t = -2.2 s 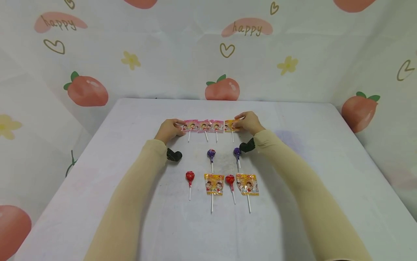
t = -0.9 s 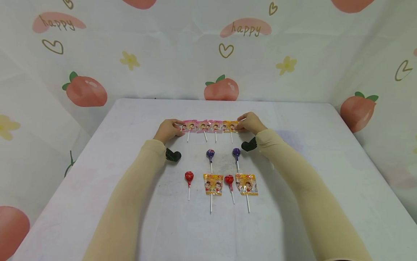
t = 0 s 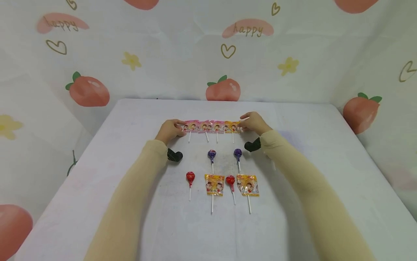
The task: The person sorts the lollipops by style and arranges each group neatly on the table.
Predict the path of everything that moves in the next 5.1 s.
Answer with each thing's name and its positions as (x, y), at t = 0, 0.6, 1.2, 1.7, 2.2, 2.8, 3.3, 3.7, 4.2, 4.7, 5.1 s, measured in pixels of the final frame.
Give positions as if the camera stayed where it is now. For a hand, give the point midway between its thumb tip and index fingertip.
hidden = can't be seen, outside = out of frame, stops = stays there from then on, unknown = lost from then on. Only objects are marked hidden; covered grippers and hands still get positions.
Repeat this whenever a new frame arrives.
flat lollipop in yellow wrapper: (248, 186) (248, 186) (248, 186) (248, 185) (248, 185) (249, 186) (250, 182) (250, 181) (249, 169) (263, 134) (264, 117)
right hand: (237, 122) (246, 117) (247, 165) (245, 184) (242, 189) (245, 185) (246, 181) (245, 179) (243, 168) (260, 129) (264, 110)

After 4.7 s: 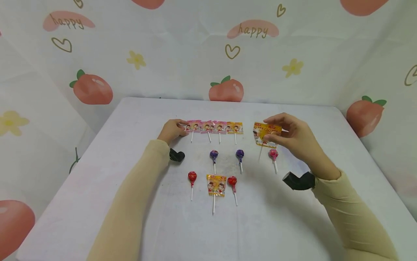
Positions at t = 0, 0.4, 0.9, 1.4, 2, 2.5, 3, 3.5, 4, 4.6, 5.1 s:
flat lollipop in yellow wrapper: (266, 135) (268, 118) (260, 106) (253, 114) (250, 127) stops
right hand: (263, 131) (267, 112) (261, 99) (252, 108) (251, 122) (252, 124) (252, 125) (251, 124) (252, 124) (252, 106) (228, 138)

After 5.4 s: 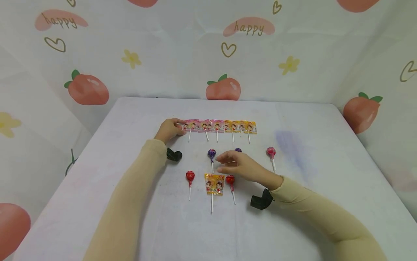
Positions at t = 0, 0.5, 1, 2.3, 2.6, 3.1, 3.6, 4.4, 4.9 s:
flat lollipop in yellow wrapper: (214, 184) (214, 184) (214, 184) (213, 182) (212, 183) (211, 185) (210, 183) (249, 116) (268, 102)
right hand: (215, 165) (214, 179) (213, 183) (212, 181) (210, 180) (210, 182) (209, 180) (249, 115) (268, 97)

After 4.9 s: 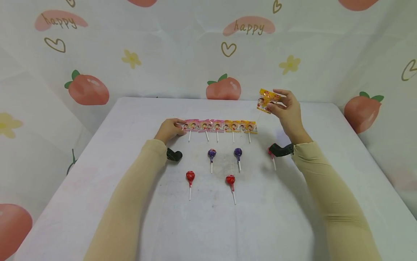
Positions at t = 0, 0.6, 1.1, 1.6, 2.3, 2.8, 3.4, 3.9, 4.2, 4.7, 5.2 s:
flat lollipop in yellow wrapper: (268, 102) (267, 115) (264, 126) stops
right hand: (269, 97) (270, 111) (266, 121) (268, 123) (270, 124) (270, 125) stops

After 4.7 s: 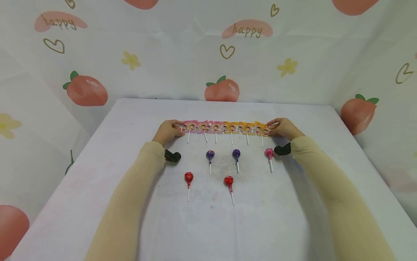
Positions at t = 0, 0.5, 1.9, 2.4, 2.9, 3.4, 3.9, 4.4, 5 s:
purple round lollipop: (210, 157) (210, 157) (209, 151) (201, 152) stops
left hand: (181, 129) (185, 124) (208, 151) (199, 150) stops
right hand: (266, 129) (266, 129) (266, 129) (266, 129) (266, 129) (266, 129) (267, 125) (255, 115) (236, 147)

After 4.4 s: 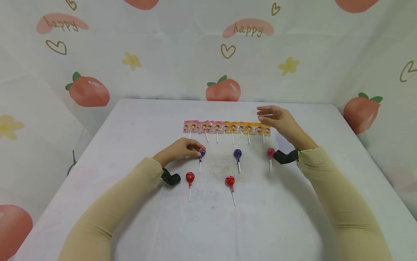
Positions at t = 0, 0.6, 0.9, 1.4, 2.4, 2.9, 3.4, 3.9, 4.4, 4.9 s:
purple round lollipop: (237, 155) (237, 155) (237, 155) (235, 154) (210, 153) stops
right hand: (257, 114) (237, 147) (235, 151) (232, 152) (207, 152) (206, 153) (206, 153) (206, 153) (207, 150) (219, 157)

